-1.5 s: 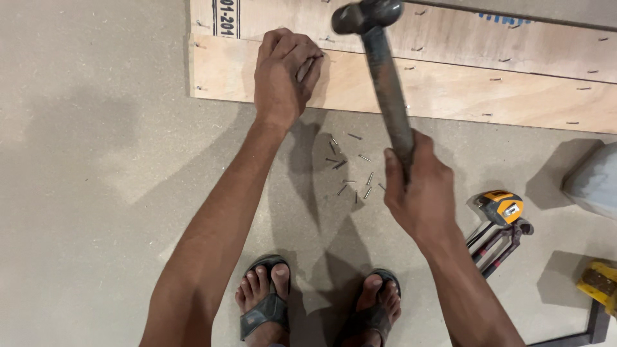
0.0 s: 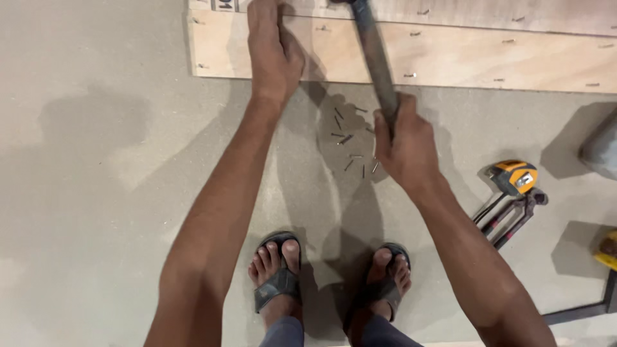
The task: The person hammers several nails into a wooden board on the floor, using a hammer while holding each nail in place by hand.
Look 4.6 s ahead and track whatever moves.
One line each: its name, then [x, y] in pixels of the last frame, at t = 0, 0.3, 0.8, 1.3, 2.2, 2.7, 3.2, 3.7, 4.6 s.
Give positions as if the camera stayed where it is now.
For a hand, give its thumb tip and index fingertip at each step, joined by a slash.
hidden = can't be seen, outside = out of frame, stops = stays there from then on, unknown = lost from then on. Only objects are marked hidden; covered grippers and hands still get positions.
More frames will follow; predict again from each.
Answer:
ball-peen hammer: [379, 72] [425, 95] [434, 89] [435, 91] [435, 95] [429, 88] [432, 90] [393, 96] [361, 109]
small metal nail: hidden hidden hidden hidden hidden hidden [311, 94] [301, 72] [302, 65]
left hand: [278, 43]/outside [301, 61]/[313, 41] [329, 125]/[333, 114] [331, 127]/[341, 119] [351, 140]/[354, 132] [397, 181]/[403, 171] [311, 103]/[315, 95] [300, 76]/[301, 73] [302, 75]/[300, 65]
right hand: [380, 120]/[393, 110] [408, 115]/[410, 116] [421, 107]/[429, 113] [422, 108]/[428, 113] [422, 108]/[431, 114] [421, 109]/[428, 114] [423, 109]/[426, 115] [384, 124]/[382, 124] [370, 166]/[385, 148]

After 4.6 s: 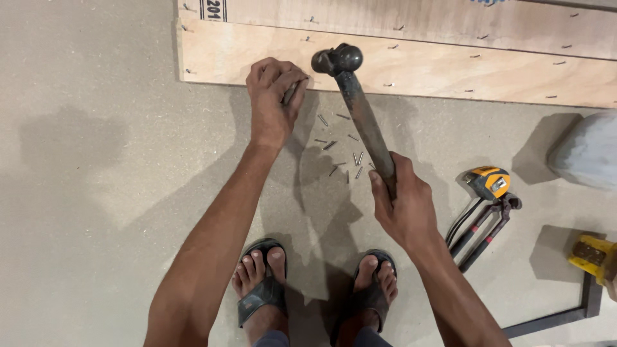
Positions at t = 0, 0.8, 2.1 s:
ball-peen hammer: [364, 120] [361, 117] [345, 105]
left hand: [306, 88]/[305, 79] [303, 87]/[302, 79] [274, 92]/[280, 43]
right hand: [373, 174]/[387, 156] [368, 174]/[381, 163] [358, 157]/[368, 154]

